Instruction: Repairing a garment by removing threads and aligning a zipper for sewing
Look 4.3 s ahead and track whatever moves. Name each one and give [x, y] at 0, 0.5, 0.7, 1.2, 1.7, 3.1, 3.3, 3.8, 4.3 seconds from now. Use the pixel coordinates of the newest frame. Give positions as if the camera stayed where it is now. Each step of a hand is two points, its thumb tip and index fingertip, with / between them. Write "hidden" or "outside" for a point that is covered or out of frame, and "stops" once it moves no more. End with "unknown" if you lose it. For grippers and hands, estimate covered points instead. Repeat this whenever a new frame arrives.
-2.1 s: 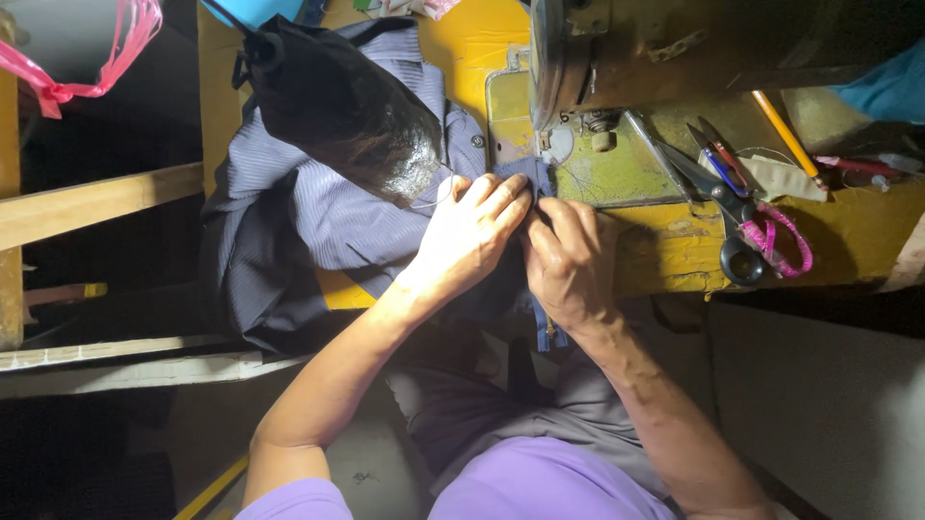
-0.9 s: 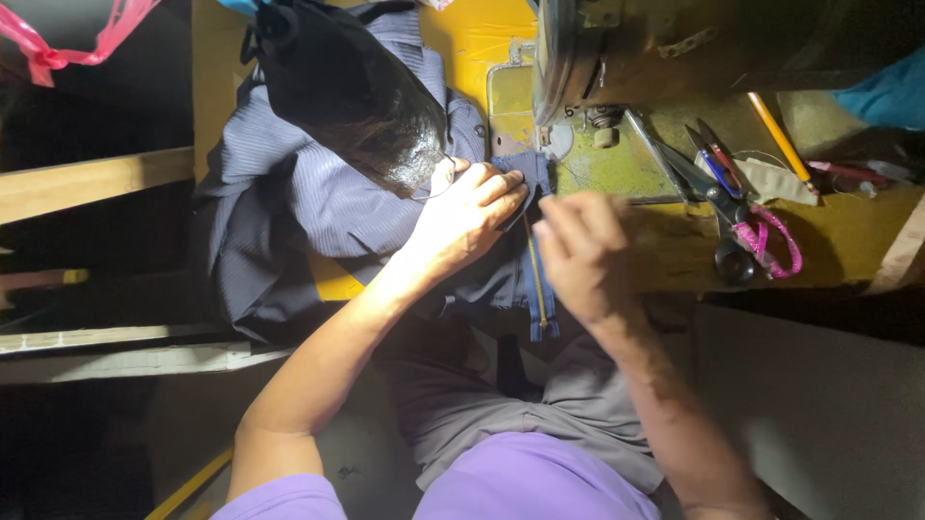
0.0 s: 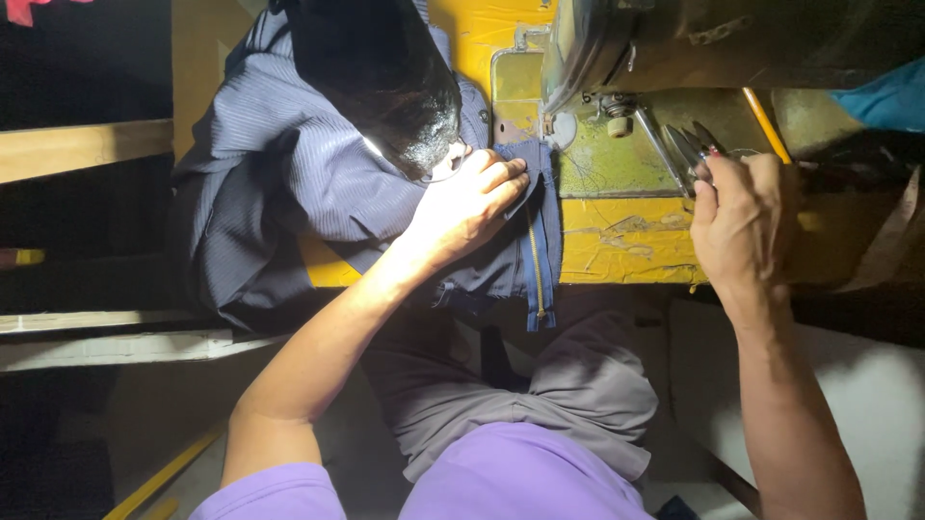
navy pinstriped trousers: [332, 188] [330, 188] [331, 185] [334, 187] [337, 180] [358, 177] [358, 177] [348, 174] [347, 182]
blue zipper with brass teeth: [535, 241] [535, 241] [535, 241] [527, 239] [529, 238] [553, 234] stops
left hand: [510, 206]/[524, 178] [509, 205]/[522, 179] [499, 217]/[526, 180] [509, 156]/[516, 143] [531, 130]/[513, 122] [525, 90]/[528, 83] [535, 82]/[532, 82] [520, 129]/[518, 95] [505, 197]/[522, 176]
right hand: [698, 186]/[707, 167] [679, 184]/[685, 167] [589, 216]/[586, 212] [514, 231]/[525, 201] [516, 228]/[529, 201] [537, 215]/[547, 187] [539, 213]/[547, 185] [540, 210]/[544, 184] [540, 206]/[542, 179]

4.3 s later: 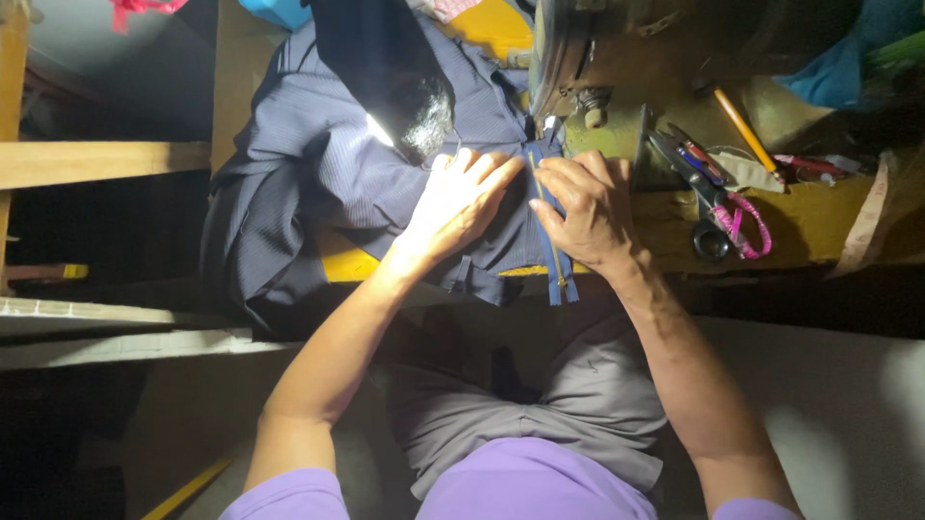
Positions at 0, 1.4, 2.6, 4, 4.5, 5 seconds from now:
slim metal tweezers: [640, 147] [640, 147] hidden [642, 133] [646, 125] [662, 120]
black scissors with pink-wrapped handle: [710, 196] [710, 196] [710, 196] hidden hidden [698, 179]
right hand: [534, 200]/[534, 175] [545, 271]/[543, 259] [567, 129]/[577, 119] [659, 161]/[667, 161] [652, 152]/[667, 149] [665, 156]/[669, 164]

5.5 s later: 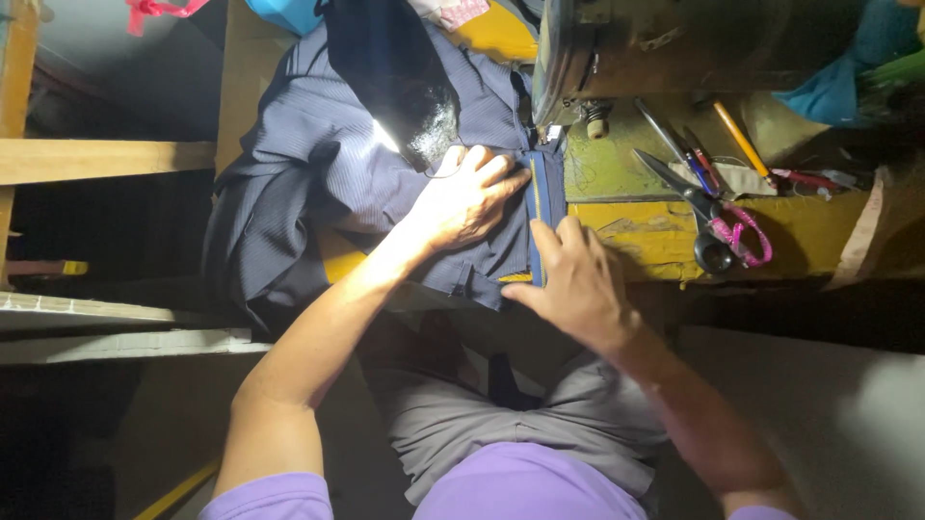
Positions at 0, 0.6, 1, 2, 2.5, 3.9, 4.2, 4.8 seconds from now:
left hand: [503, 203]/[527, 176] [501, 202]/[527, 174] [502, 203]/[528, 172] [494, 202]/[528, 177] [502, 199]/[527, 175] [501, 202]/[531, 169] [501, 195]/[534, 161] [503, 189]/[536, 157]
right hand: [502, 293]/[536, 223] [549, 246]/[542, 233] [553, 243]/[546, 233] [556, 182]/[562, 176] [532, 188]/[538, 169] [542, 136]/[574, 123] [556, 119]/[564, 116] [566, 115]/[581, 98]

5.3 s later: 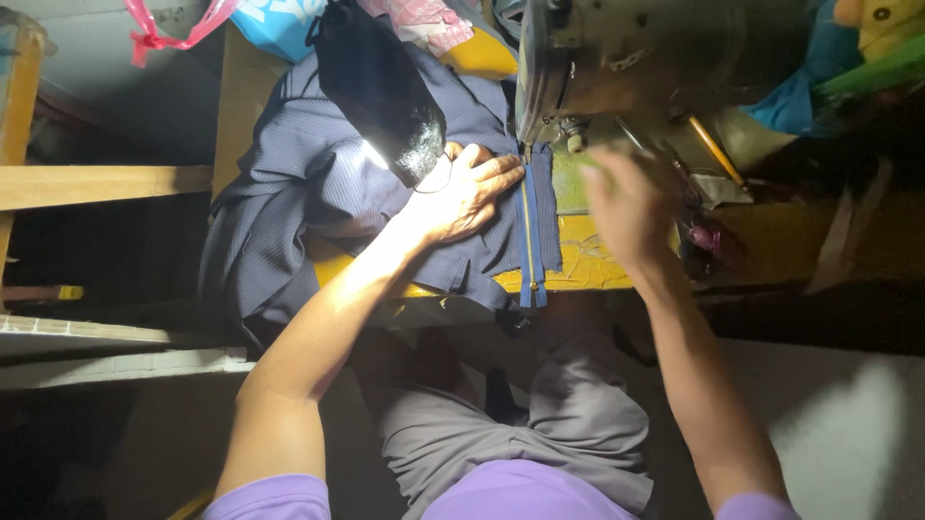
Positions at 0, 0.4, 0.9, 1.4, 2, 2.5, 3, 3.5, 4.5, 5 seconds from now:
left hand: [489, 203]/[521, 171] [493, 203]/[522, 167] [493, 198]/[523, 162] [496, 203]/[525, 169] [500, 206]/[524, 171] [493, 206]/[519, 180] [489, 252]/[518, 224] [497, 259]/[519, 244] [521, 289]/[522, 264] [477, 242]/[460, 211]
right hand: [610, 168]/[621, 161] [778, 197]/[812, 152] [797, 192]/[820, 165] [799, 190]/[810, 170] [808, 190]/[820, 169] [539, 326]/[554, 270] [540, 280]/[535, 268] [554, 275]/[542, 261] [540, 277]/[534, 266] [536, 280]/[532, 271]

